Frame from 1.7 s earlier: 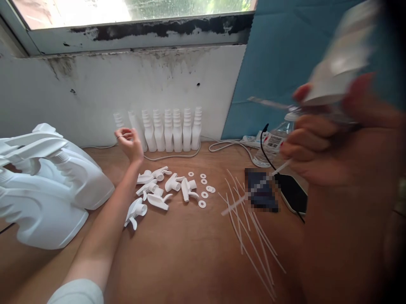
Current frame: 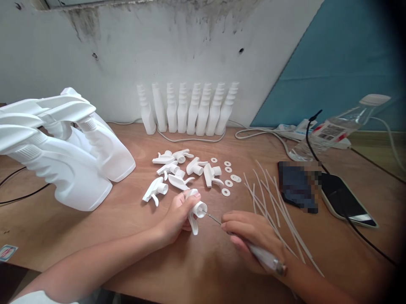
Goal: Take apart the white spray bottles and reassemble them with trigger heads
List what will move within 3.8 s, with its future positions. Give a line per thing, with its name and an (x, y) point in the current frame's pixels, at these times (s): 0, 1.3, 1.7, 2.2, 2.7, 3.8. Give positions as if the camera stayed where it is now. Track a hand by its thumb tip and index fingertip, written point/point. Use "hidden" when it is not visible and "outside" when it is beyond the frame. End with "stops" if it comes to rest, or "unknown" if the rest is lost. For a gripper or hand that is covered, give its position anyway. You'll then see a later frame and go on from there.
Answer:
clear-handled screwdriver: (254, 247) (253, 234) (251, 219) (240, 210) (234, 211) (256, 191)
white ring washer: hidden hidden hidden (198, 208) (201, 216) hidden
left hand: (202, 193)/(193, 203) (201, 193)/(195, 209) (205, 196)/(197, 217) (205, 196)/(190, 222) (204, 199)/(194, 226) (200, 202)/(197, 189)
right hand: (236, 236)/(224, 232) (241, 232)/(244, 247) (243, 223)/(250, 237) (242, 213)/(244, 222) (237, 215)/(240, 224) (241, 181)/(230, 184)

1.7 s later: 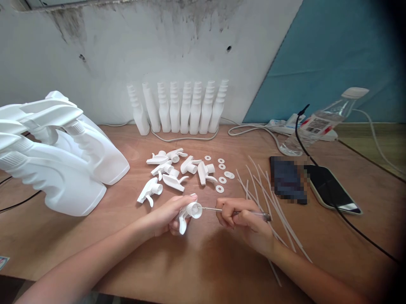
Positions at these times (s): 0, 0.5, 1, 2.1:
clear-handled screwdriver: (241, 214) (231, 206) (225, 207) (247, 186)
white trigger head: (190, 212) (186, 211) (189, 216) (189, 200)
left hand: (198, 194)/(191, 215) (197, 194)/(183, 220) (197, 197)/(187, 224) (193, 200)/(191, 188)
right hand: (233, 219)/(241, 232) (232, 209)/(235, 217) (228, 211)/(231, 219) (232, 177)/(223, 181)

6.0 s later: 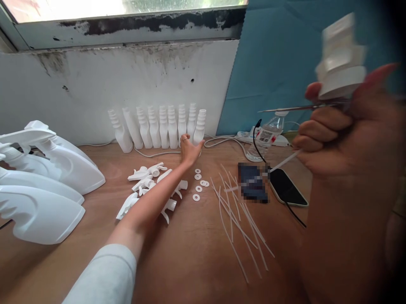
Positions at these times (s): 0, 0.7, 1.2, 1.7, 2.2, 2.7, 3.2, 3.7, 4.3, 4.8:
clear-handled screwdriver: (311, 106) (237, 155) (214, 198) (210, 242) (209, 234) (205, 235) (196, 259) (210, 231) (206, 214) (208, 217)
white trigger head: (339, 59) (172, 204) (167, 226) (170, 229) (167, 226) (163, 224) (161, 226) (153, 209) (143, 194) (138, 210)
thin plastic dip tube: (266, 173) (254, 201) stops
white ring washer: hidden hidden hidden hidden hidden (166, 222) (162, 220) (168, 245) (183, 211) (187, 201)
left hand: (203, 141)/(191, 136) (170, 197)/(172, 194) (171, 208)/(169, 218) (175, 213)/(171, 217) (171, 209)/(168, 216) (169, 208)/(167, 215) (167, 206)/(166, 219) (155, 195)/(154, 202) (151, 196)/(148, 194) (119, 183)/(117, 175)
right hand: (356, 73)/(292, 99) (219, 151)/(212, 162) (209, 191)/(196, 194) (193, 230)/(193, 242) (191, 228)/(190, 242) (189, 226)/(183, 237) (183, 243)/(165, 232) (199, 215)/(183, 209) (191, 206)/(191, 218) (196, 206)/(191, 210)

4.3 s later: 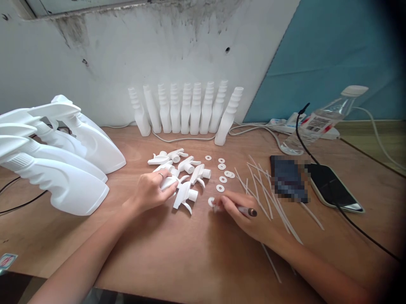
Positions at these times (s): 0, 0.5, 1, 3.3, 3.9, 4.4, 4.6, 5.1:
clear-handled screwdriver: (240, 209) (244, 213) (248, 214) hidden (287, 125) (335, 113) (354, 108) (318, 161)
white spray bottle: (70, 186) (70, 186) (69, 186) (211, 124) (216, 108) stops
white trigger head: (167, 180) (165, 199) stops
white trigger head: (13, 148) (13, 148) (2, 150) hidden (240, 112) (189, 109) (185, 116) (206, 136)
thin plastic dip tube: hidden hidden hidden (350, 170) (286, 190) hidden hidden hidden
white ring washer: (212, 202) (215, 192) stops
left hand: (175, 183)/(171, 180) (145, 166)/(143, 157) (86, 193)/(49, 193) (212, 129)/(202, 122) (231, 128)/(221, 107) (191, 115)/(199, 115) (187, 97)/(197, 115) (216, 132)/(208, 135)
right hand: (222, 198)/(220, 211) (228, 198)/(221, 202) (232, 198)/(223, 203) outside/(402, 71) (263, 122)/(247, 142) unknown

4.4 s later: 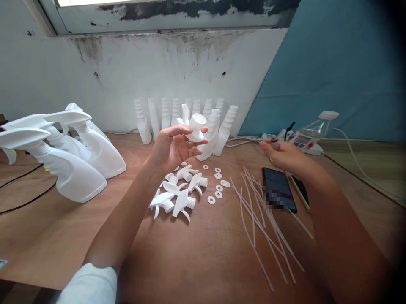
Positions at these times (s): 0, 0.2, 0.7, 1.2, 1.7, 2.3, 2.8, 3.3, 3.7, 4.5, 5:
clear-handled screwdriver: (308, 135) (323, 132) (292, 172) (256, 180) (257, 183) (282, 180) (271, 166) (259, 158) (259, 158) (266, 157) (279, 154)
white trigger head: (193, 126) (189, 130) (208, 148) (208, 149) (211, 150) (219, 152) (217, 155) (217, 159) (211, 157) (191, 164) (191, 164)
white ring washer: hidden hidden hidden hidden hidden (211, 159) (210, 162) (218, 170) (212, 215) stops
left hand: (193, 129)/(200, 129) (191, 115)/(198, 129) (214, 144)/(207, 146) (216, 143)/(206, 143) (215, 143)/(204, 142) (219, 149)/(209, 148) (218, 153)/(207, 148) (219, 157)/(214, 153) (213, 165)/(208, 160) (142, 117)/(132, 106) (104, 121)/(100, 112)

